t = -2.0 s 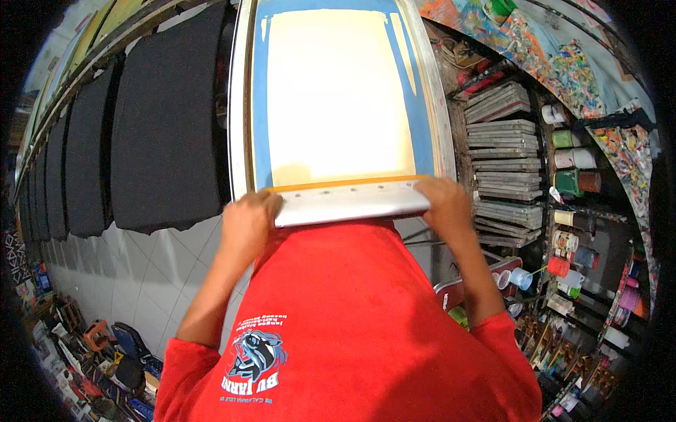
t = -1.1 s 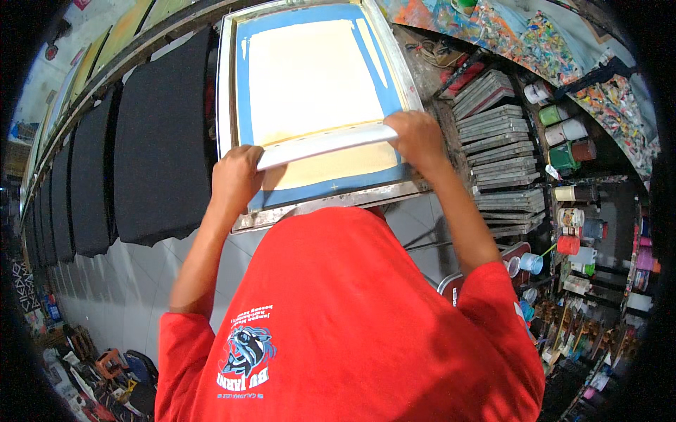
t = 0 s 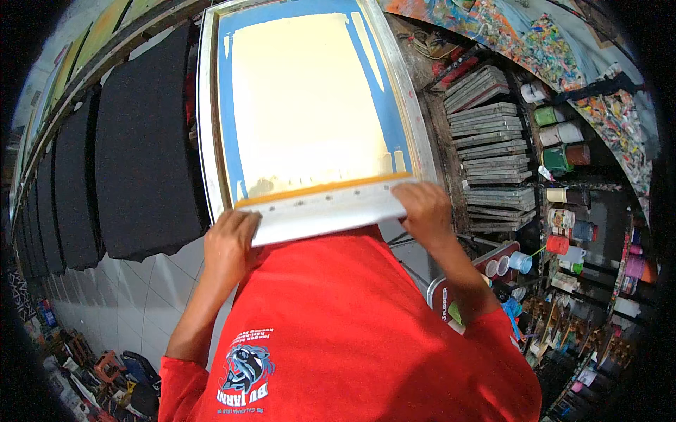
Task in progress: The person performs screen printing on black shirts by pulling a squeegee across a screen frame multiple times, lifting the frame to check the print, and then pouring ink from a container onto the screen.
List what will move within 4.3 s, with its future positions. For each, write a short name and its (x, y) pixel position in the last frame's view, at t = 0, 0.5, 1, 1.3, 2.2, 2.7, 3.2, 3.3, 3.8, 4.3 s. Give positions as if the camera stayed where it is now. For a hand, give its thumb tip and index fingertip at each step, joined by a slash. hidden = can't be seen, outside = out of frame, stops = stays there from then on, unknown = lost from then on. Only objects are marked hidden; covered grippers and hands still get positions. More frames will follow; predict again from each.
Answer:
aluminium squeegee with orange blade: (328, 208) (322, 156) (305, 65) (292, 16) (327, 221) (327, 216) (325, 196) (328, 215) (319, 149) (297, 58)
left hand: (257, 239)/(255, 213) (249, 189)/(253, 166) (243, 99)/(244, 74) (239, 38)/(238, 26) (260, 254)/(259, 228) (257, 244)/(254, 220) (259, 227)/(253, 208) (262, 247)/(258, 224) (248, 184)/(251, 164) (235, 92)/(235, 70)
right hand: (403, 199)/(397, 188) (396, 151)/(387, 139) (372, 60)/(364, 52) (349, 18)/(348, 7) (405, 213)/(397, 200) (405, 204)/(399, 192) (408, 187)/(399, 175) (408, 205)/(399, 193) (395, 139)/(385, 128) (357, 51)/(354, 42)

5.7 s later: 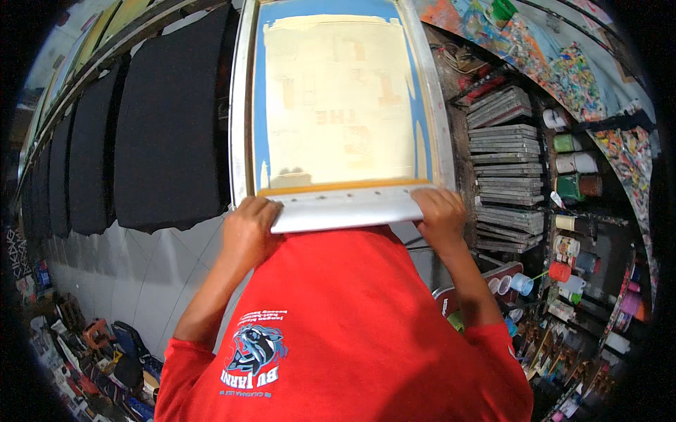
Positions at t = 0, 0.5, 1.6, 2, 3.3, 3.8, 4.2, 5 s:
aluminium squeegee with orange blade: (348, 206) (346, 166) (327, 15) (339, 94) (355, 208) (343, 204) (343, 207) (175, 220)
screen printing frame with blue border: (338, 100) (338, 100) (338, 100) (338, 100) (338, 100) (335, 99) (338, 94) (152, 113)
left hand: (279, 230)/(278, 206) (271, 181)/(276, 163) (278, 20)/(277, 9) (254, 106)/(258, 80) (289, 245)/(286, 220) (241, 196)/(239, 195) (232, 184)/(239, 193) (106, 225)/(114, 223)
right hand: (422, 206)/(416, 194) (416, 153)/(409, 144) (382, 20)/(386, 9) (416, 89)/(420, 79) (482, 166)/(487, 155) (458, 168)/(446, 166) (461, 165)/(450, 169) (243, 151)/(252, 144)

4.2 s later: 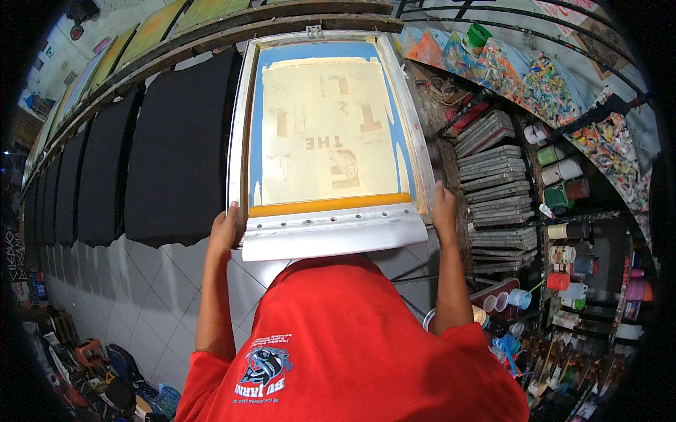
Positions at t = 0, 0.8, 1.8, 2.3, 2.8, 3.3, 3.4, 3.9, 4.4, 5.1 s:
aluminium squeegee with orange blade: (333, 227) (180, 237) (173, 228) (171, 228) (163, 228) stops
screen printing frame with blue border: (326, 129) (165, 139) (179, 139) (181, 144) (174, 138) stops
left hand: (235, 205)/(240, 216) (113, 237)/(120, 238) (123, 214)/(134, 225) (122, 211)/(131, 224) (101, 239)/(110, 238) (132, 306)/(145, 306) (142, 310)/(156, 311) (174, 309)/(191, 311) (199, 315)/(217, 317) (126, 279)/(131, 281)
right hand: (439, 183)/(430, 190) (245, 175)/(253, 170) (252, 190)/(258, 191) (238, 193)/(250, 185) (376, 135)/(390, 117) (376, 145)/(386, 119) (377, 150)/(386, 123) (374, 121)/(379, 100) (415, 162)/(422, 142) (275, 206)/(274, 208)

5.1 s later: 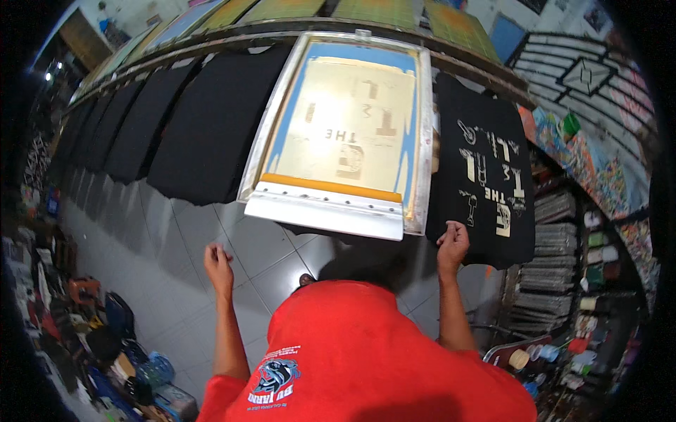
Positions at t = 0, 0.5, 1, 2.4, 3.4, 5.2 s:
aluminium squeegee with orange blade: (326, 207) (326, 207) (324, 211) (325, 222) (323, 223) (321, 217)
screen printing frame with blue border: (345, 124) (347, 124) (346, 125) (350, 138) (348, 140) (347, 144)
left hand: (220, 246)/(224, 249) (249, 173)/(250, 174) (255, 170)/(259, 180) (247, 179)/(253, 187) (244, 179)/(252, 187) (235, 183)/(243, 186)
right hand: (452, 223)/(448, 224) (435, 206)/(436, 203) (436, 204)/(433, 209) (432, 215)/(428, 221) (427, 219)/(422, 224) (374, 260)/(376, 233)

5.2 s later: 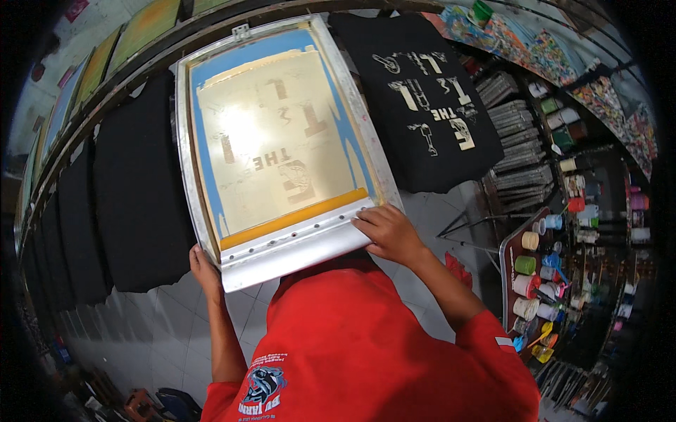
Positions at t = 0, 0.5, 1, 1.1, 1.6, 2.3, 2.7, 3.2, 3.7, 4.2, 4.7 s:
aluminium squeegee with orange blade: (298, 241) (296, 236) (286, 231) (287, 229) (283, 227) (296, 226) (276, 173) (253, 48) (269, 109) (301, 218) (296, 210)
left hand: (195, 247)/(203, 243) (193, 245)/(199, 242) (192, 249)/(201, 244) (192, 248)/(202, 242) (197, 255)/(204, 248) (234, 258)/(232, 242) (208, 207)/(206, 193) (203, 74)/(203, 64) (220, 135)/(212, 125) (239, 249)/(236, 231) (237, 241)/(236, 227)
right hand: (368, 244)/(357, 222) (361, 236)/(355, 218) (358, 215)/(354, 198) (360, 213)/(353, 197) (360, 213)/(353, 195) (369, 212)/(357, 195) (358, 159)/(351, 146) (308, 40)/(305, 31) (337, 89)/(325, 84) (372, 197)/(365, 188) (369, 186)/(360, 179)

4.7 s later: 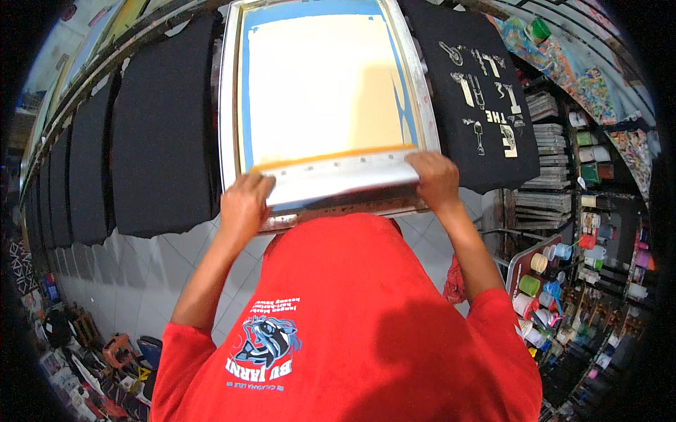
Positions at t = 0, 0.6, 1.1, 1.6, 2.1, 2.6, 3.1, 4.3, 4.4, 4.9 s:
aluminium squeegee with orange blade: (339, 176) (338, 180) (330, 72) (323, 11) (340, 209) (342, 212) (346, 196) (323, 7) (328, 27) (347, 204)
left hand: (265, 198)/(268, 183) (268, 198)/(270, 185) (259, 99)/(266, 78) (261, 25)/(259, 15) (266, 233)/(270, 210) (270, 230)/(272, 211) (274, 218)/(271, 199) (257, 26)/(254, 13) (252, 49)/(251, 34) (286, 232)/(285, 211)
right hand: (417, 169)/(410, 160) (416, 183)/(407, 169) (403, 72)/(389, 62) (384, 18)/(386, 9) (417, 211)/(412, 194) (419, 215)/(412, 197) (428, 200)/(419, 181) (386, 18)/(389, 6) (396, 37)/(404, 26) (413, 207)/(415, 189)

